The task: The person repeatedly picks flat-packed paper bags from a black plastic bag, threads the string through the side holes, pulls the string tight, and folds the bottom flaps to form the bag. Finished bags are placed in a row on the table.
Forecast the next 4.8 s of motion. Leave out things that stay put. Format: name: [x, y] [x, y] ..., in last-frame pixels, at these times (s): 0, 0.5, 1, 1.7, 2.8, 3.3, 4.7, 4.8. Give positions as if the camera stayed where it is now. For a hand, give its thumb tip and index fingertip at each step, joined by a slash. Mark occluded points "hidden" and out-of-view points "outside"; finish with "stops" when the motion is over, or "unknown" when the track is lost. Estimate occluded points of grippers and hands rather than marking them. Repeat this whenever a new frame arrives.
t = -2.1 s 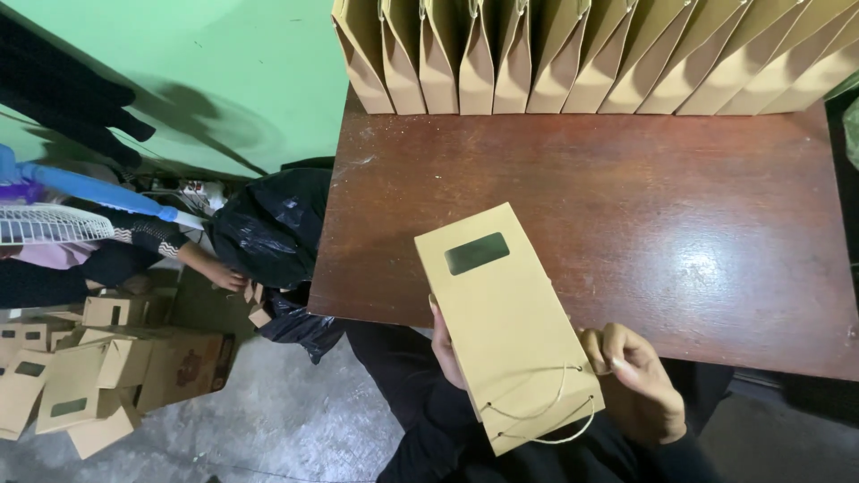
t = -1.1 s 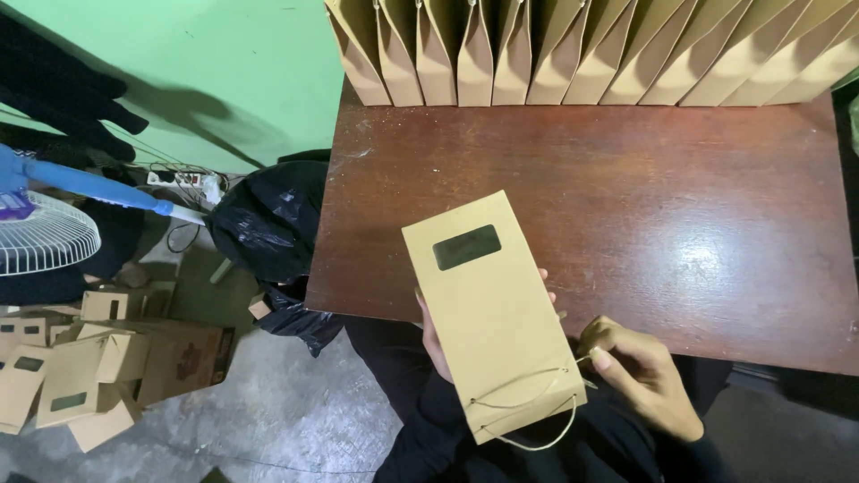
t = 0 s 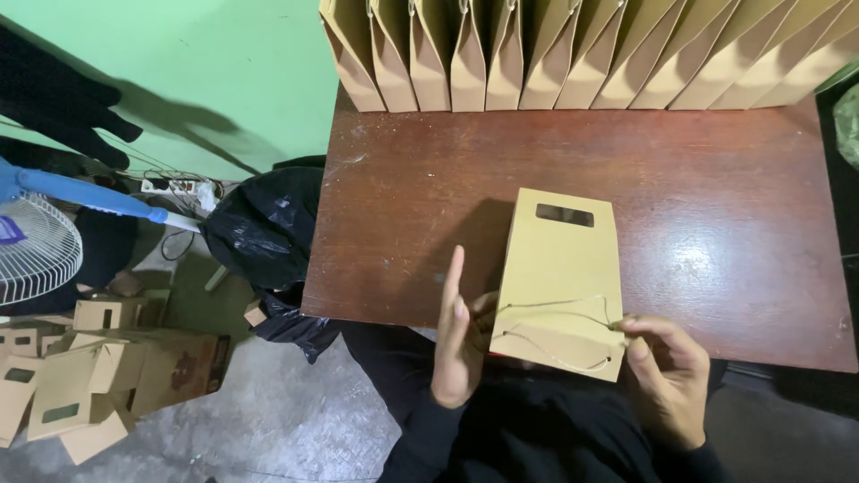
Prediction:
brown paper bag with window and string handle: [560, 282] [570, 278] [565, 296] [542, 318] [545, 351] [544, 347] [553, 335] [553, 333]
left hand: [461, 303]/[454, 251] [546, 364]/[526, 318] [497, 339]/[513, 334] [488, 355]/[488, 364] [491, 343]/[524, 347] [498, 347]/[532, 363] [505, 357]/[519, 352] [509, 354]/[518, 346]
right hand: [633, 341]/[625, 325] [636, 342]/[637, 331] [691, 313]/[677, 322] [645, 373]/[633, 385] [616, 358]/[656, 298] [637, 402]/[682, 303] [762, 396]/[745, 404] [760, 387]/[748, 399]

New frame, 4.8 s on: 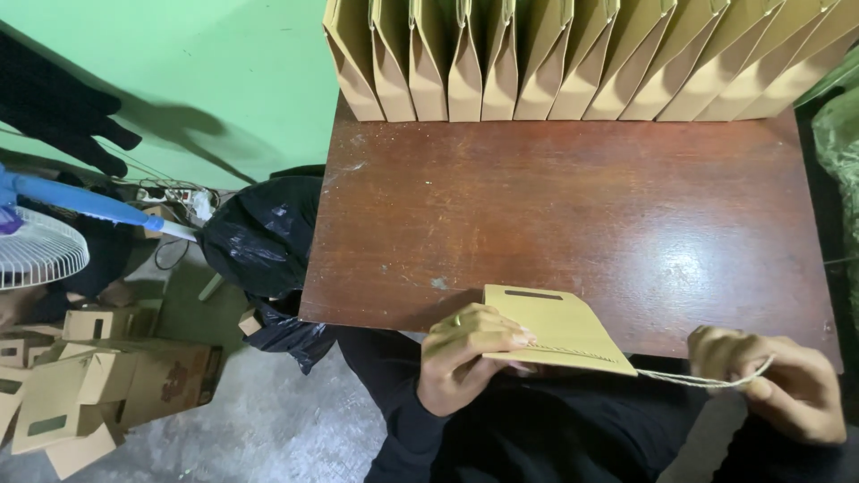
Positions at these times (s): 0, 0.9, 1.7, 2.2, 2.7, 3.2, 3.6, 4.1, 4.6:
brown paper bag with window and string handle: [554, 331] [541, 315] [547, 319] [545, 334] [524, 327] [525, 305] [557, 315] [566, 307] [540, 284]
left hand: [512, 350]/[521, 343] [496, 340]/[510, 344] [503, 332]/[492, 359] [485, 327]/[491, 331] [457, 332]/[448, 338] [467, 321]/[467, 311] [519, 344]/[521, 339] [530, 346]/[533, 352] [508, 330]/[506, 334]
right hand: [754, 382]/[743, 394] [653, 353]/[655, 369] [647, 356]/[638, 378] [636, 362]/[622, 391] [580, 389]/[574, 391] [654, 369]/[627, 390] [852, 395]/[777, 355] [850, 380]/[838, 401] [621, 369]/[626, 387]

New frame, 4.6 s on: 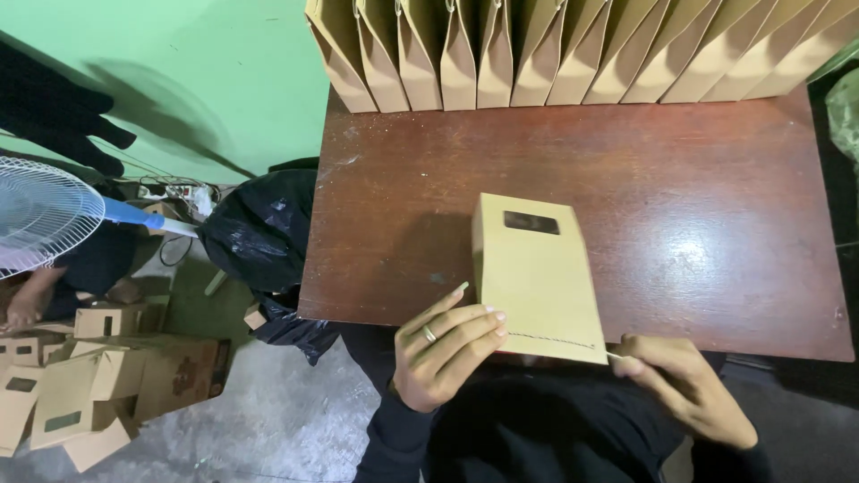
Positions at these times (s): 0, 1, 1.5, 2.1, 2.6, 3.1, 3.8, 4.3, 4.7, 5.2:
brown paper bag with window and string handle: [537, 279] [522, 283] [494, 269] [463, 262] [484, 280] [499, 274] [513, 268] [515, 269] stops
left hand: [502, 330]/[501, 334] [546, 401]/[569, 385] [522, 327]/[509, 367] [518, 307]/[544, 298] [544, 336]/[564, 316] [541, 340]/[565, 336] [534, 359]/[492, 304] [537, 357]/[516, 324] [521, 350]/[510, 327] [518, 349]/[506, 331]
right hand: [622, 364]/[628, 382] [580, 369]/[593, 403] [553, 366]/[548, 353] [512, 398]/[512, 392] [583, 303]/[586, 299] [585, 297]/[591, 288] [590, 291]/[596, 288] [596, 297]/[598, 296] [597, 297]/[598, 294] [608, 291]/[613, 307]

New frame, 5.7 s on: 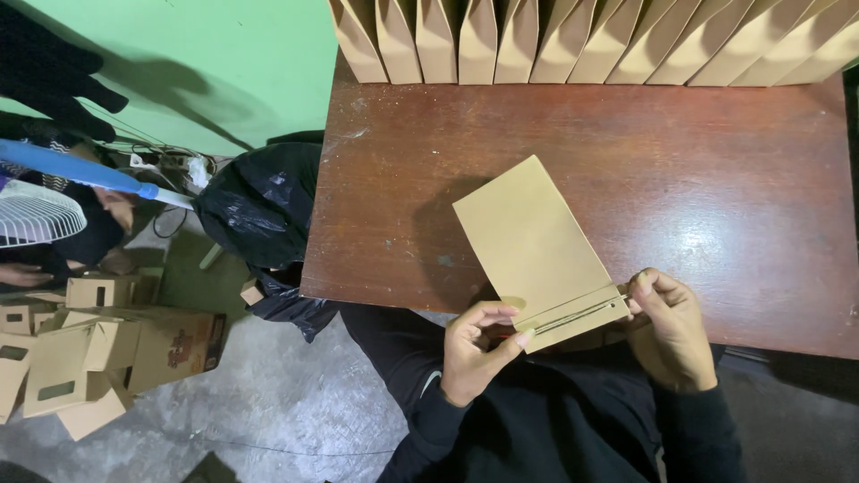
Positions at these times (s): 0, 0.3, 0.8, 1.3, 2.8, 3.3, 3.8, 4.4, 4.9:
brown paper bag with window and string handle: [537, 252] [555, 249] [569, 254] [538, 236] [536, 225] stops
left hand: [527, 335]/[517, 315] [534, 327]/[526, 308] [556, 309]/[563, 308] [537, 295]/[535, 287] [533, 287]/[509, 292] [514, 304]/[516, 299] [513, 308]/[524, 305] [521, 305]/[520, 303] [512, 306]/[519, 305]
right hand: [634, 282]/[640, 305] [630, 306]/[622, 320] [548, 340]/[547, 345] [547, 325]/[545, 314] [525, 314]/[524, 311] [536, 298]/[538, 297] [532, 306]/[532, 304] [537, 314]/[539, 310] [535, 315]/[536, 299]

